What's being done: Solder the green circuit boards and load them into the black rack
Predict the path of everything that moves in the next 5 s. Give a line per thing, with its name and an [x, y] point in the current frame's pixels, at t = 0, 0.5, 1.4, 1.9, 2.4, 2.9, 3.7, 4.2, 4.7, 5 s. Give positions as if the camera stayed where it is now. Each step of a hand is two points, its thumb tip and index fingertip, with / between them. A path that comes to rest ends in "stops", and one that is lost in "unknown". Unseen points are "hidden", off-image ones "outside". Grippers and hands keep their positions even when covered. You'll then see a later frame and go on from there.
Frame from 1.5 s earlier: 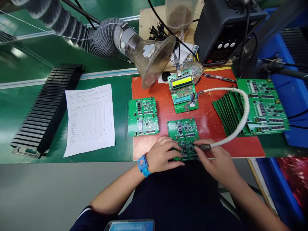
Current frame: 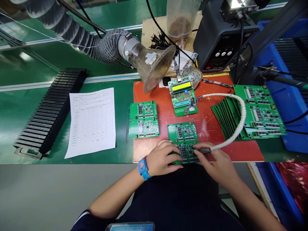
probe with white wrapped cable: [205, 150] [204, 150] [209, 148] [211, 124] [198, 127] [198, 128] [196, 129] [196, 128] [191, 126] [195, 127]
green circuit board: [184, 143] [184, 143] [185, 143] [163, 122] [148, 118] stops
left hand: [184, 168]/[182, 160] [184, 168]/[182, 160] [183, 169]/[183, 160] [157, 149]/[158, 142] [143, 137]/[141, 134] [151, 145]/[146, 138] [180, 166]/[179, 155] [179, 166]/[179, 156] [178, 159]/[179, 154] [180, 164]/[180, 155]
right hand: [197, 151]/[196, 148] [197, 151]/[196, 148] [200, 150]/[198, 146] [200, 126]/[200, 121] [190, 129]/[190, 126] [190, 130]/[190, 126] [189, 130]/[189, 130] [189, 130]/[187, 129] [185, 129]/[186, 128] [189, 129]/[187, 129]

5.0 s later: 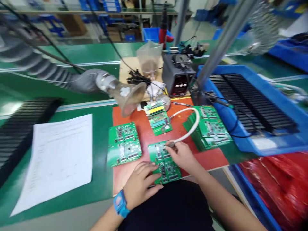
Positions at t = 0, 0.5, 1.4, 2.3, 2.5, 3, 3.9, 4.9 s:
probe with white wrapped cable: [171, 144] [172, 144] [172, 144] [173, 144] [173, 144] [173, 144] [180, 149] [179, 166]
right hand: [167, 147]/[165, 147] [166, 147]/[166, 147] [166, 147]/[167, 147] [167, 147]/[168, 150] [166, 147]/[168, 150] [166, 147]/[167, 147] [172, 153]/[171, 150] [172, 167]/[172, 165]

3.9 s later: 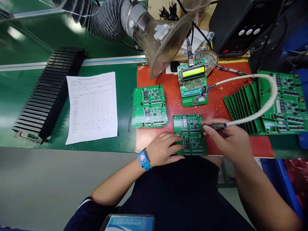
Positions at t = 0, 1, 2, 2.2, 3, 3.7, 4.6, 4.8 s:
probe with white wrapped cable: [218, 126] [210, 144] [209, 143] [209, 143] [208, 143] [232, 122] [206, 120] [203, 120]
green circuit board: [190, 135] [190, 135] [190, 135] [190, 135] [190, 135] [191, 137] [151, 107] [151, 107]
left hand: [186, 160]/[183, 147] [186, 160]/[184, 147] [186, 160]/[183, 147] [186, 160]/[183, 147] [185, 160]/[184, 147] [184, 164]/[187, 155] [142, 129]/[141, 125] [142, 128]/[141, 125]
right hand: [205, 128]/[203, 126] [200, 143]/[200, 141] [201, 144]/[199, 141] [200, 144]/[200, 142] [201, 144]/[200, 142] [217, 123]/[215, 119] [196, 122]/[196, 121] [194, 123]/[195, 123]

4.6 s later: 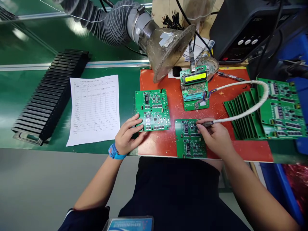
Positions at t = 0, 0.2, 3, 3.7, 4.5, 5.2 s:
probe with white wrapped cable: [207, 123] [204, 124] [204, 125] [215, 146] [208, 146] [207, 149]
left hand: [145, 131]/[144, 128] [144, 131]/[144, 127] [224, 206]/[221, 191] [184, 163]/[184, 149] stops
right hand: [198, 125]/[198, 124] [196, 126]/[196, 126] [196, 126]/[196, 128] [204, 147]/[202, 144] [201, 146]/[200, 145] [201, 148]/[200, 146]

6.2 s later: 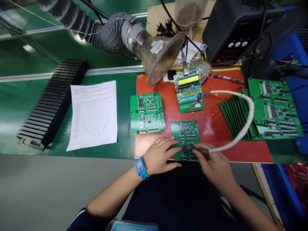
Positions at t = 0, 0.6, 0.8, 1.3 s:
left hand: [182, 167]/[182, 149] [195, 168]/[186, 128] [195, 168]/[187, 127] [192, 167]/[190, 127]

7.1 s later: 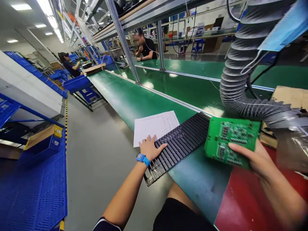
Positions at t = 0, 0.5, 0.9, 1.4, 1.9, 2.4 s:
black slotted rack: [177, 146] [173, 142] stops
left hand: [166, 143]/[156, 135] [198, 103]/[193, 101] [198, 106]/[195, 105] stops

